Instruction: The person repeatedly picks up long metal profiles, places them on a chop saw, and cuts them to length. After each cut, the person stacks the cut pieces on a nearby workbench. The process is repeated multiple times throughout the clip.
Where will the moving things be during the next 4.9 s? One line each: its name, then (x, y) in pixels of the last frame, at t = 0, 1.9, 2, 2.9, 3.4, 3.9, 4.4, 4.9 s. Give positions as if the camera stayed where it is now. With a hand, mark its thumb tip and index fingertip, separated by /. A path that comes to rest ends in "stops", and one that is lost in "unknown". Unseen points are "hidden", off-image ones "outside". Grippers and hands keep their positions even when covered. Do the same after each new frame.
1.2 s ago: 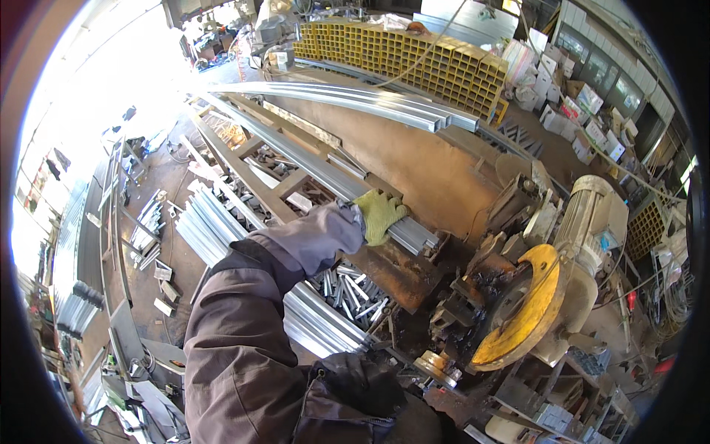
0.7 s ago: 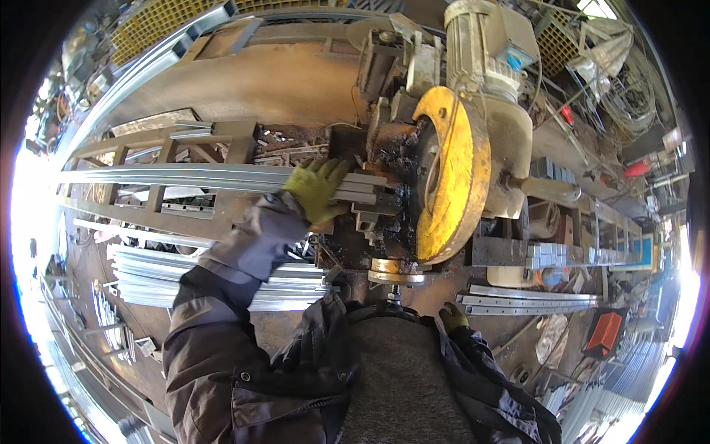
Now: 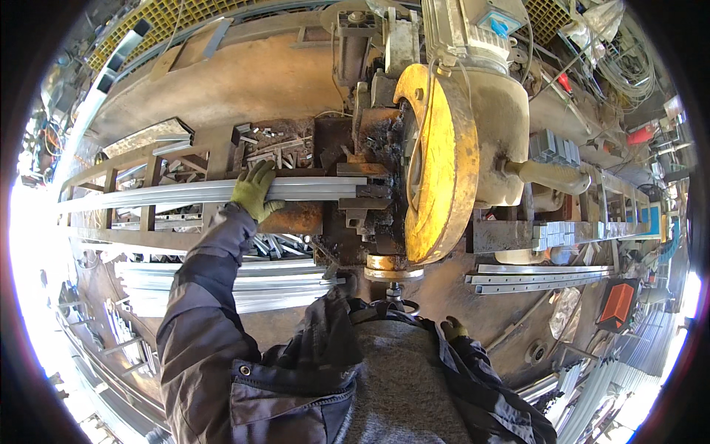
bundle of long galvanized square tubes: (216, 192) (286, 186) (281, 186) (428, 190) (429, 197) (470, 192) (560, 200) (546, 199)
left hand: (281, 206)/(273, 171) (315, 200)/(307, 168) (319, 199)/(311, 167) (472, 215)/(469, 184) (473, 206)/(473, 179) (517, 208)/(516, 183) (558, 211)/(556, 190) (539, 212)/(545, 184)
right hand: (441, 323)/(448, 318) (442, 321)/(450, 313) (444, 315)/(451, 307) (487, 323)/(490, 321) (510, 316)/(511, 313) (566, 257)/(575, 246) (560, 253)/(575, 239) (560, 255)/(572, 240)

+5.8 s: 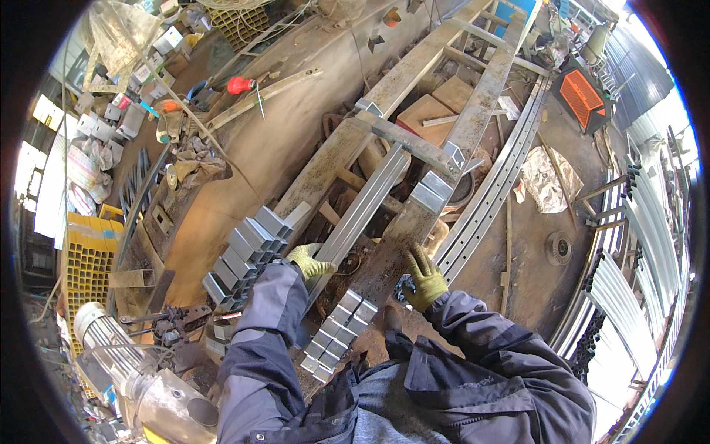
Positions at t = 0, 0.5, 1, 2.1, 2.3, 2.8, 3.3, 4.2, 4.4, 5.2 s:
bundle of long galvanized square tubes: (331, 253) (334, 248) (339, 242) (341, 235) (331, 252) (331, 258) (235, 399) (233, 400) (233, 400) (231, 409)
saw vise handwheel: outside outside outside outside outside outside outside (310, 433) outside outside
left hand: (337, 270)/(322, 246) (344, 261)/(328, 240) (344, 253)/(330, 236) (344, 242)/(332, 223) (325, 294)/(313, 259) (326, 293)/(315, 260) (295, 436)/(279, 428) outside/(288, 443) outside outside
right hand: (409, 287)/(408, 252) (408, 289)/(407, 253) (408, 289)/(408, 252) (404, 289)/(406, 252) (405, 287)/(407, 251) (411, 282)/(412, 246) (353, 331)/(331, 317) unknown

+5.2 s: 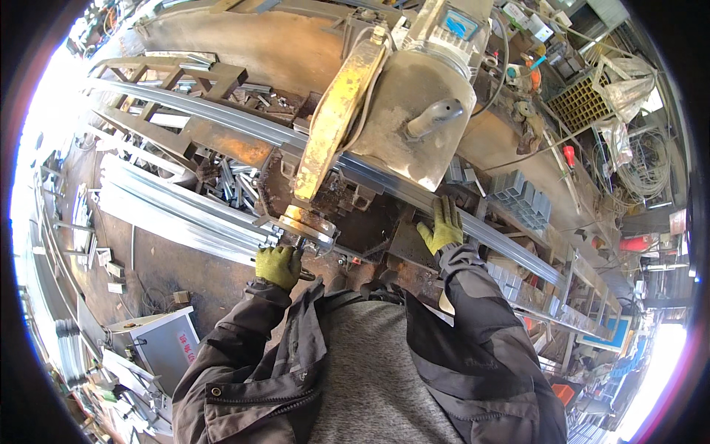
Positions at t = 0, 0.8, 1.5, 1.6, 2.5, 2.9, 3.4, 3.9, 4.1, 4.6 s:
bundle of long galvanized square tubes: (394, 188) (416, 201) stops
left hand: (297, 252)/(291, 256) (294, 252)/(293, 247) (290, 246)/(281, 236) (289, 242)/(278, 233) (286, 243)/(280, 235) (289, 243)/(283, 235) stops
right hand: (420, 226)/(438, 198) (409, 256)/(424, 230) (407, 279)/(413, 251) stops

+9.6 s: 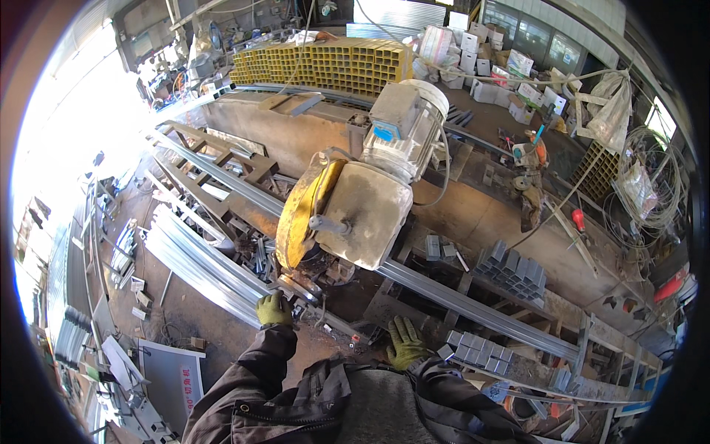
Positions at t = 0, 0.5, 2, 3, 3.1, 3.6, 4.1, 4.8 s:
left hand: (283, 298)/(281, 292) (284, 298)/(281, 292) (280, 296)/(279, 291) (282, 299)/(280, 291) (282, 299)/(280, 291) (278, 297)/(278, 290) (282, 297)/(277, 289) (260, 280)/(260, 284)
right hand: (388, 350)/(391, 322) (388, 350)/(392, 323) (386, 348)/(390, 322) (388, 349)/(391, 322) (387, 349)/(391, 322) (385, 349)/(389, 322) (404, 366)/(405, 357) (415, 365)/(417, 362)

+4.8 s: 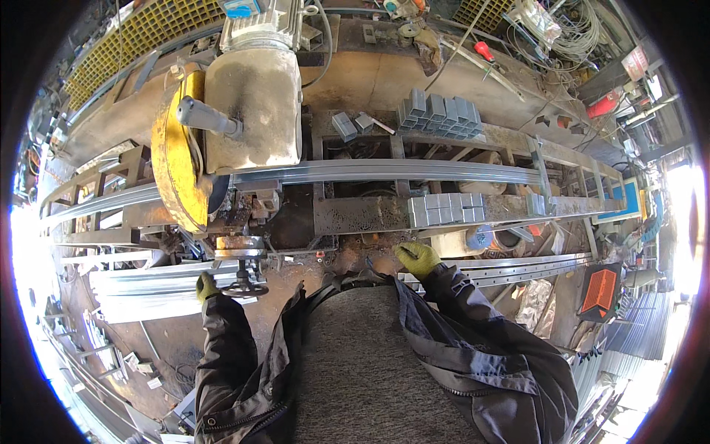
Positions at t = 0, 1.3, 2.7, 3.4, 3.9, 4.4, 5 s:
bundle of shorter galvanized square tubes: (388, 170) (440, 172) (455, 417) outside outside outside hidden
left hand: (202, 267)/(205, 270) (327, 182)/(326, 158) (395, 249)/(426, 234) (397, 392)/(406, 391) outside (352, 327)/(362, 317) (148, 283)/(138, 274)
right hand: (395, 251)/(395, 247) (454, 187)/(443, 168) (463, 412)/(467, 406) outside outside outside (455, 370)/(473, 364)

